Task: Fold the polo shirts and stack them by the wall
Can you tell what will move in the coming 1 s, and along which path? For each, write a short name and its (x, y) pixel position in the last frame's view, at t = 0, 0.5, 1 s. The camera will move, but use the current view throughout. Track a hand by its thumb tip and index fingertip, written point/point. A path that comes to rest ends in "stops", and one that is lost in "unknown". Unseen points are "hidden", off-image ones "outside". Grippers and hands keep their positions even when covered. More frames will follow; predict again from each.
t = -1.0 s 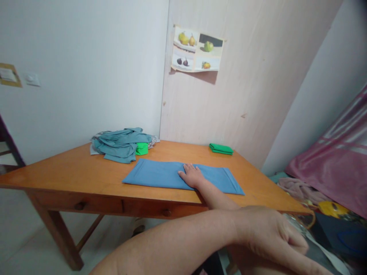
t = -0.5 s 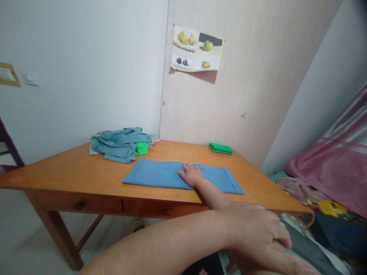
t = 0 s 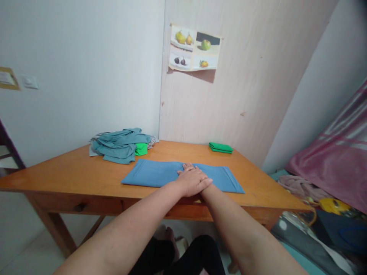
left hand: (213, 183)/(209, 184) (297, 271)/(281, 250) (209, 184)/(207, 174)
right hand: (180, 168)/(176, 169) (178, 172)/(183, 165) (181, 171)/(182, 165)

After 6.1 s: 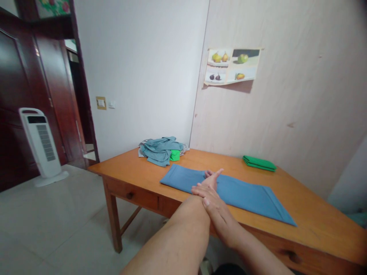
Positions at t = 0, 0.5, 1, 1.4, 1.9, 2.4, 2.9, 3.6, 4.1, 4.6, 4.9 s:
blue polo shirt: (225, 191) (225, 191) (225, 191) (225, 191) (225, 191) (225, 191) (213, 187) (215, 185) (234, 188) (241, 192) (243, 192)
right hand: (205, 203)/(194, 192) (221, 197)/(216, 189) (220, 177)/(222, 174) (218, 188)/(220, 181) (219, 188)/(220, 182) (218, 187)/(221, 181) (218, 186)/(221, 180) (217, 185)/(220, 179) stops

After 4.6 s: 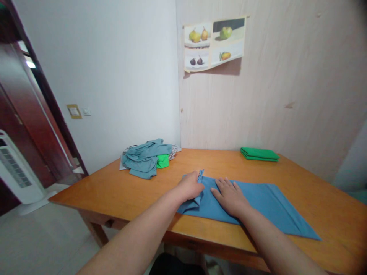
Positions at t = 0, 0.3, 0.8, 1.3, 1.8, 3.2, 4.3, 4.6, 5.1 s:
blue polo shirt: (244, 203) (245, 203) (245, 203) (241, 199) (241, 199) (230, 202) (221, 198) (219, 197) (222, 199)
left hand: (201, 188)/(202, 184) (207, 183)/(202, 180) (204, 188)/(206, 183) (211, 193)/(209, 184) (214, 200)/(212, 185) (215, 201)/(211, 184) (218, 201)/(212, 185) stops

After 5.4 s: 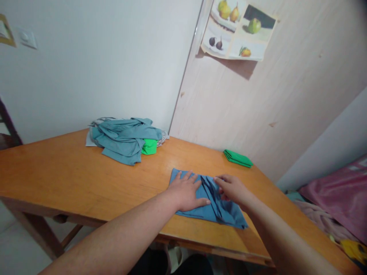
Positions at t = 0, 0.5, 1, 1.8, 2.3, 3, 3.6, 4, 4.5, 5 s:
blue polo shirt: (209, 196) (202, 195) (203, 195) (203, 195) (205, 194) (201, 193) (185, 192) (183, 184) (193, 190) (198, 196)
right hand: (214, 179)/(213, 181) (205, 187)/(203, 180) (205, 186)/(203, 179) (236, 192)/(236, 200) (225, 198)/(235, 203) (227, 193)/(231, 193) (191, 184)/(189, 179) (182, 204)/(180, 190) (208, 213)/(202, 206) (214, 199)/(207, 196)

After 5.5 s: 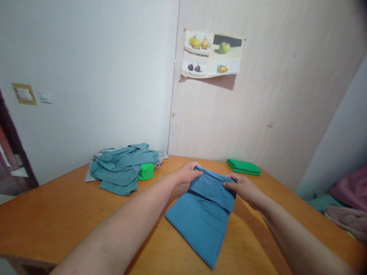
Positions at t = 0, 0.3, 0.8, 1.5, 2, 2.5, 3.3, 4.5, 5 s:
blue polo shirt: (205, 209) (202, 211) (201, 212) (204, 213) (209, 212) (202, 216) (196, 210) stops
left hand: (202, 174)/(201, 174) (205, 176)/(202, 177) (200, 191)/(200, 182) (198, 193)/(201, 193) (202, 202)/(198, 200) (195, 195)/(193, 194) (184, 193)/(184, 191) (207, 248)/(216, 238) (204, 236)/(207, 234)
right hand: (223, 185)/(223, 185) (221, 187)/(223, 187) (221, 186)/(223, 187) (213, 189)/(215, 188) (214, 184)/(215, 183) (204, 187)/(205, 188) (200, 230)/(192, 228) (237, 231)/(232, 234) (230, 224)/(227, 217)

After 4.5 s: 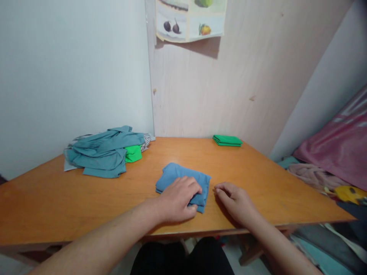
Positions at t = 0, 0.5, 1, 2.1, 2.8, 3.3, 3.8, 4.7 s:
left hand: (194, 206)/(201, 198) (191, 198)/(193, 197) (191, 204)/(199, 201) (191, 206)/(198, 202) (194, 202)/(195, 200) (194, 204)/(198, 202) (196, 194)/(196, 193) (190, 183)/(186, 171)
right hand: (218, 190)/(215, 193) (213, 186)/(211, 182) (210, 179)/(209, 182) (214, 184)/(213, 186) (210, 188)/(208, 187) (207, 185)/(210, 190) (211, 174)/(210, 180) (191, 190)/(194, 175)

